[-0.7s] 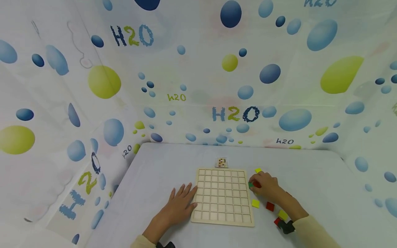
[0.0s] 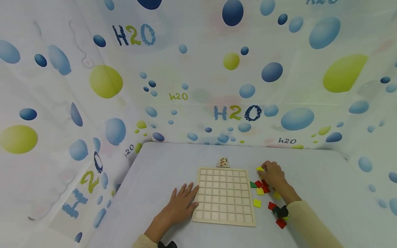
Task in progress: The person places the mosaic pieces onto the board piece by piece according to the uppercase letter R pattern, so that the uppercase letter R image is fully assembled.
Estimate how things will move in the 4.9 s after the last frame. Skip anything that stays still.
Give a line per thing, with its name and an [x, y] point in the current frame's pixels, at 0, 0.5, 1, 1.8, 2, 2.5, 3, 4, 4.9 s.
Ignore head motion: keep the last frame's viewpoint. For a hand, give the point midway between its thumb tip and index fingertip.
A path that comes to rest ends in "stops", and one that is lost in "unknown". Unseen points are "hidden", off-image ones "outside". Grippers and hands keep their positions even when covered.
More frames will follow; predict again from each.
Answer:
yellow square tile: [261, 169] [253, 168] [234, 169] [217, 177] stops
red square tile: [258, 183] [258, 183] [258, 183] [258, 183] [258, 183] [258, 183] [259, 183] [258, 175] [237, 172]
right hand: [256, 171] [249, 168] [229, 169] [211, 179] [211, 180] [222, 177] [253, 182] [252, 177] [232, 173]

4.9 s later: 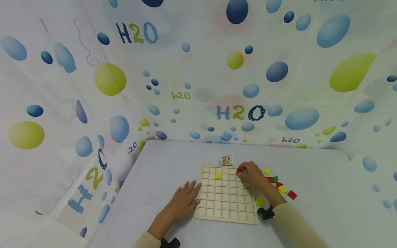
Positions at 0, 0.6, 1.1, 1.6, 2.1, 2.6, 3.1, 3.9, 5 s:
red square tile: [239, 171] [226, 175] stops
yellow square tile: [267, 171] [267, 171] [267, 171] [266, 171] [265, 171] [259, 172] [249, 171] [231, 177] [232, 178]
right hand: [234, 172] [220, 177] [220, 178] [242, 169] [262, 173] [254, 172] [243, 172] [227, 179] [263, 175]

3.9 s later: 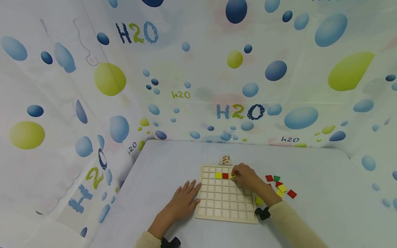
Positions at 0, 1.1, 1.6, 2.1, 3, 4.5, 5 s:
green quarter-circle tile: [277, 178] hidden [279, 176] [275, 175] [265, 169] [238, 177] [238, 177]
right hand: [228, 178] [263, 174] [272, 178] [269, 176] [258, 169] [232, 180] [236, 179]

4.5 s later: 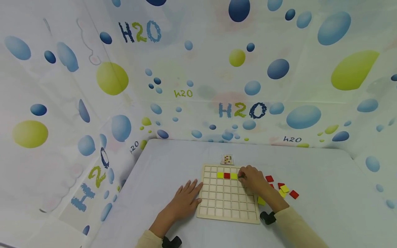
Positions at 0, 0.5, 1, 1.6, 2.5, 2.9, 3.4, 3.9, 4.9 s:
red square tile: [269, 178] [269, 178] [270, 177] [261, 174] [242, 184] stops
red square tile: [271, 186] [271, 186] [271, 186] [271, 186] [271, 186] [271, 186] hidden hidden [263, 175]
right hand: [234, 179] [238, 178] [265, 179] [256, 176] [236, 185] [235, 186] [253, 182] [263, 184] [256, 178]

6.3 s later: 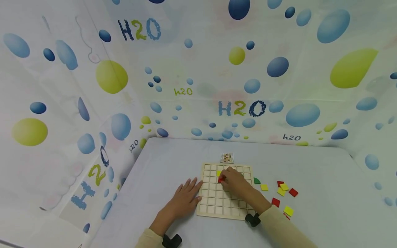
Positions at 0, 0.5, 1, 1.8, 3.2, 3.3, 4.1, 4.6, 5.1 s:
yellow square tile: [264, 187] [264, 187] [264, 187] [263, 187] [220, 185] stops
right hand: [215, 182] [214, 182] [229, 180] [256, 189] [215, 188] [215, 189] [240, 181] [274, 182] [267, 179]

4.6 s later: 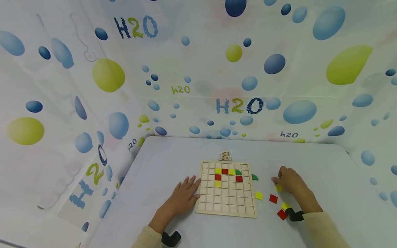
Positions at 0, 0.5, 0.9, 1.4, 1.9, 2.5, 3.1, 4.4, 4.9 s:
red square tile: [274, 178] [271, 176] [269, 176] [263, 176] [244, 174] [227, 180] stops
yellow square tile: [280, 176] [280, 176] [280, 176] [280, 176] [280, 176] [280, 176] [280, 176] [271, 172] [262, 171]
right hand: [272, 179] [265, 176] [263, 179] [256, 177] [237, 177] [222, 184] [223, 183] [262, 175] [252, 175]

